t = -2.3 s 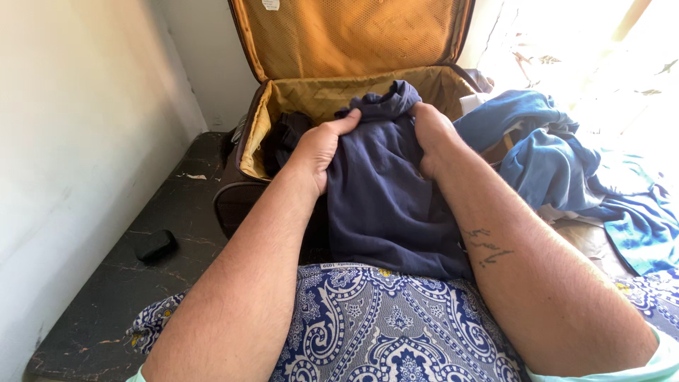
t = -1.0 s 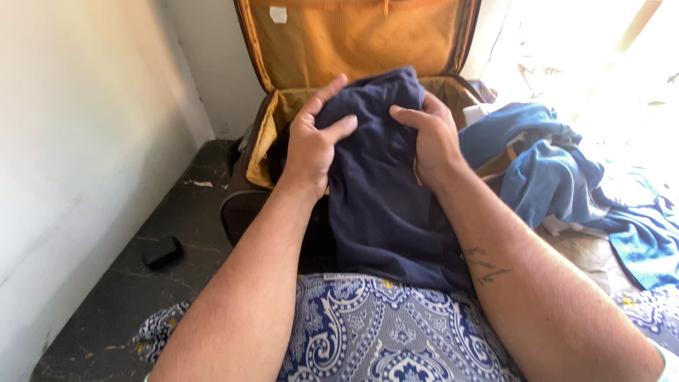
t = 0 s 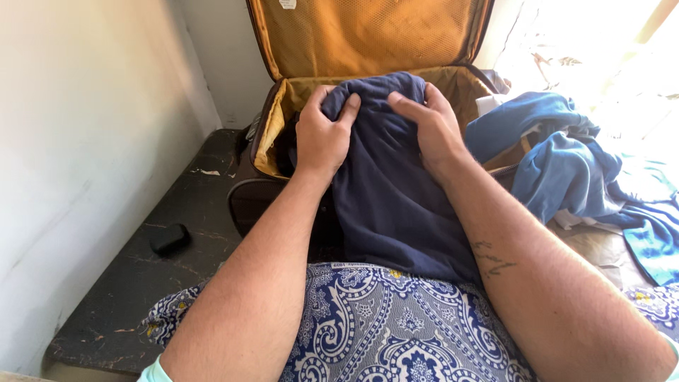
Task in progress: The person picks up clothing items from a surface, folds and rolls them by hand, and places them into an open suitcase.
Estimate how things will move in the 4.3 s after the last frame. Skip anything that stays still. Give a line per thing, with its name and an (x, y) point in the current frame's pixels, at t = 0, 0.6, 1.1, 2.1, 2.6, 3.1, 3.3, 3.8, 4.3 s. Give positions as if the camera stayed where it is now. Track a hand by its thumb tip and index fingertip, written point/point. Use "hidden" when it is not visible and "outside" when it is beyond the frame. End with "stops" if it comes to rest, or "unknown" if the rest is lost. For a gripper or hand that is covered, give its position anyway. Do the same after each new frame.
left hand: (358, 97)/(348, 102) (336, 104)/(312, 94) (348, 111)/(347, 95) (361, 146)/(353, 95) (360, 147)/(354, 98) (354, 142)/(348, 95) stops
right hand: (393, 100)/(396, 84) (375, 118)/(412, 71) (378, 119)/(404, 84) (386, 112)/(414, 85) (385, 113)/(413, 85) (387, 128)/(409, 81) stops

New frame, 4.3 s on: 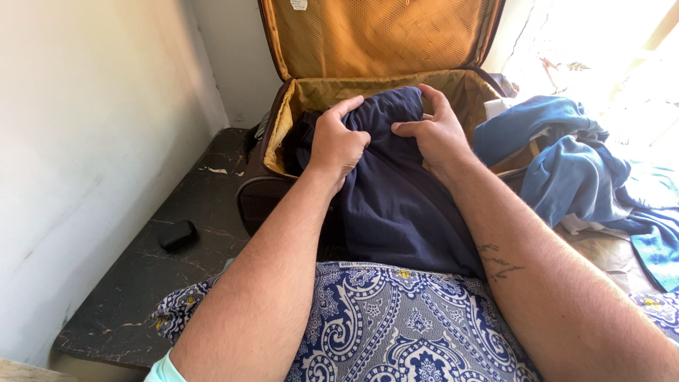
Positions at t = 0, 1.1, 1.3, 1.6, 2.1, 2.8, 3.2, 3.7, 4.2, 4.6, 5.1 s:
navy blue shirt: (397, 185) (394, 184) (391, 181) (392, 179) (392, 179) (401, 180) (396, 173) (393, 173) (389, 174) (391, 173) (400, 161)
left hand: (362, 145)/(360, 99) (357, 139)/(356, 93) (357, 133)/(361, 84) (357, 132)/(349, 77) (352, 125)/(340, 79) (390, 133)/(359, 89) (363, 107)/(325, 84) (361, 112)/(340, 80) (358, 102)/(317, 74) (353, 82)/(315, 69) (394, 128)/(366, 62)
right hand: (394, 127)/(420, 84) (396, 149)/(378, 90) (392, 144)/(392, 79) (396, 135)/(399, 96) (398, 129)/(403, 111) (425, 98)/(412, 99) (399, 125)/(417, 71) (418, 113)/(419, 71) (376, 163)/(386, 77) (377, 148)/(402, 95) (413, 98)/(411, 85)

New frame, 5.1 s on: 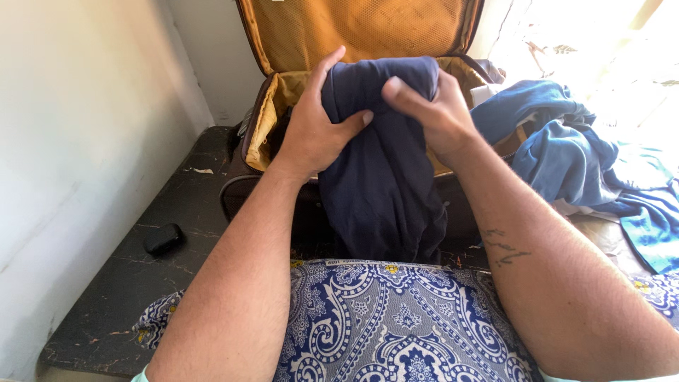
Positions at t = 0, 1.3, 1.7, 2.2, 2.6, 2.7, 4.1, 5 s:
navy blue shirt: (382, 154) (369, 152) (370, 150) (377, 150) (380, 148) (383, 148) (345, 114) (370, 103)
left hand: (374, 120)/(343, 53) (336, 80)/(325, 89) (321, 73)/(329, 96) (365, 118)/(322, 63) (367, 122)/(330, 64) (375, 138)/(332, 70) (317, 82)/(320, 75) (368, 110)/(344, 80)
right hand: (390, 88)/(390, 75) (378, 133)/(384, 62) (380, 111)/(394, 77) (397, 86)/(414, 75) (404, 79)/(413, 80) (409, 75)/(410, 82) (377, 127)/(405, 41) (385, 101)/(398, 64)

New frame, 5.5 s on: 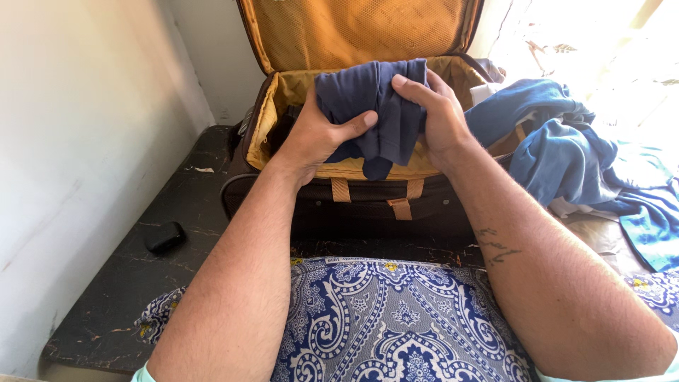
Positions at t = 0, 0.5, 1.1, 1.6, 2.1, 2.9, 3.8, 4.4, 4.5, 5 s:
navy blue shirt: (373, 106) (362, 108) (363, 111) (360, 85) (354, 99) (346, 106) (344, 114) stops
left hand: (374, 116)/(348, 81) (362, 101)/(333, 92) (363, 116)/(318, 80) (339, 94)/(293, 52) (338, 99)/(306, 69) (343, 113)/(320, 112) (338, 118)/(324, 116) stops
right hand: (399, 80)/(397, 74) (374, 102)/(390, 72) (373, 109)/(396, 77) (365, 116)/(388, 89) (358, 114)/(387, 80) (360, 131)/(367, 98) (353, 138)/(370, 104) stops

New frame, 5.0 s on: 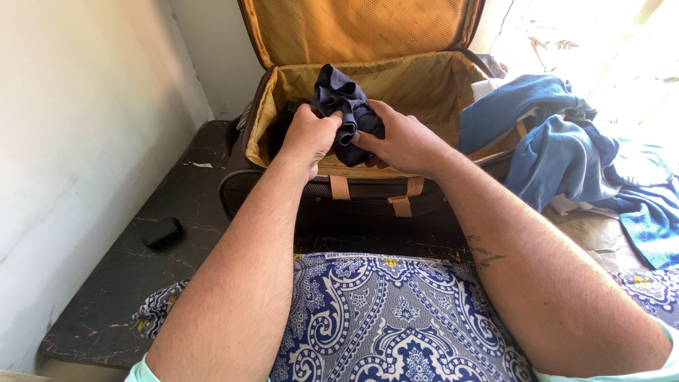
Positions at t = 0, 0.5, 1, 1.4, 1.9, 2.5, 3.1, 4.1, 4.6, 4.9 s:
navy blue shirt: (347, 111) (346, 114) (348, 90) (344, 90) (331, 105) stops
left hand: (341, 114)/(324, 115) (343, 120)/(324, 114) (340, 118)/(323, 90) (337, 116)/(333, 97) (337, 152)/(345, 147) (348, 145)/(344, 119) (349, 146)/(343, 121) (348, 148)/(339, 116) (349, 145)/(343, 125) (350, 138)/(341, 110)
right hand: (353, 138)/(370, 103) (354, 145)/(365, 110) (347, 134)/(369, 87) (344, 139)/(353, 98) (335, 161)/(318, 148) (347, 154)/(332, 127) (348, 156)/(334, 126) (347, 156)/(337, 122) (345, 159)/(335, 126) (346, 160)/(342, 120)

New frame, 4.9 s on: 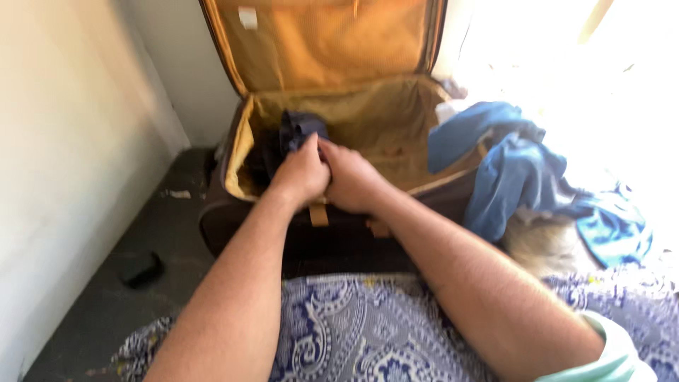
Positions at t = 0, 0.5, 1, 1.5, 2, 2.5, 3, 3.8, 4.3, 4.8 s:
bright blue garment: (515, 160) (515, 160) (515, 160) (515, 160) (515, 160) (515, 160) (515, 160) (515, 160) (511, 182) (524, 159)
left hand: (323, 160)/(313, 133) (319, 170)/(308, 133) (319, 173)/(307, 135) (319, 172)/(307, 135) (318, 172)/(307, 136) (318, 173)/(306, 136) (317, 176)/(307, 138) (330, 171)/(331, 142) (481, 129)/(462, 95) (485, 80)/(482, 74)
right hand: (320, 181)/(314, 144) (321, 184)/(316, 138) (322, 184)/(315, 140) (322, 187)/(315, 142) (321, 184)/(314, 143) (320, 184)/(314, 144) (322, 186)/(315, 143) (344, 190)/(335, 150) (517, 131)/(517, 107) (579, 116)/(573, 113)

